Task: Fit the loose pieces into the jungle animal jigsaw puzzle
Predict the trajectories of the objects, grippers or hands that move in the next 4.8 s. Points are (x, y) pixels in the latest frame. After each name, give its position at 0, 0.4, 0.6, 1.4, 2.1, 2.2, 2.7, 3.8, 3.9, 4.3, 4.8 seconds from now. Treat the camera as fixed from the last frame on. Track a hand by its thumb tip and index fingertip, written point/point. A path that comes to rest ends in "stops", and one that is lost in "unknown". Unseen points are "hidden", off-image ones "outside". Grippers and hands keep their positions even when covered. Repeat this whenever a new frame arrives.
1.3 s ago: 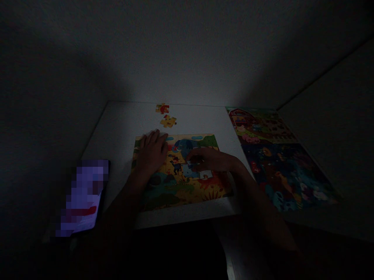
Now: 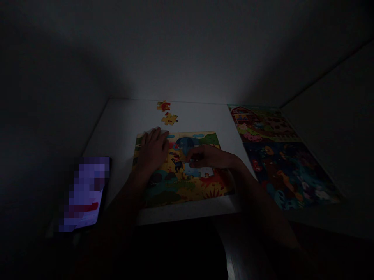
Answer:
blue puzzle piece: (189, 168) (189, 167) (189, 167) (186, 160) (185, 153) (185, 152) (187, 167) (202, 121) (199, 119) stops
right hand: (190, 166)/(188, 164) (192, 168)/(182, 163) (194, 169)/(182, 163) (192, 161)/(183, 151) (192, 154)/(185, 142) (192, 156)/(185, 145) (190, 166)/(188, 161) (205, 123)/(208, 120) (202, 120)/(204, 118) (165, 124)/(171, 117) (174, 124)/(175, 114)

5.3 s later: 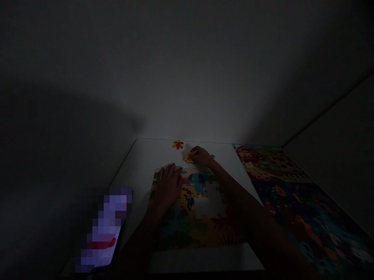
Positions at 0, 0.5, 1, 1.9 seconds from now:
right hand: (190, 155)/(191, 151) (179, 149)/(180, 142) (184, 150)/(187, 143) unknown

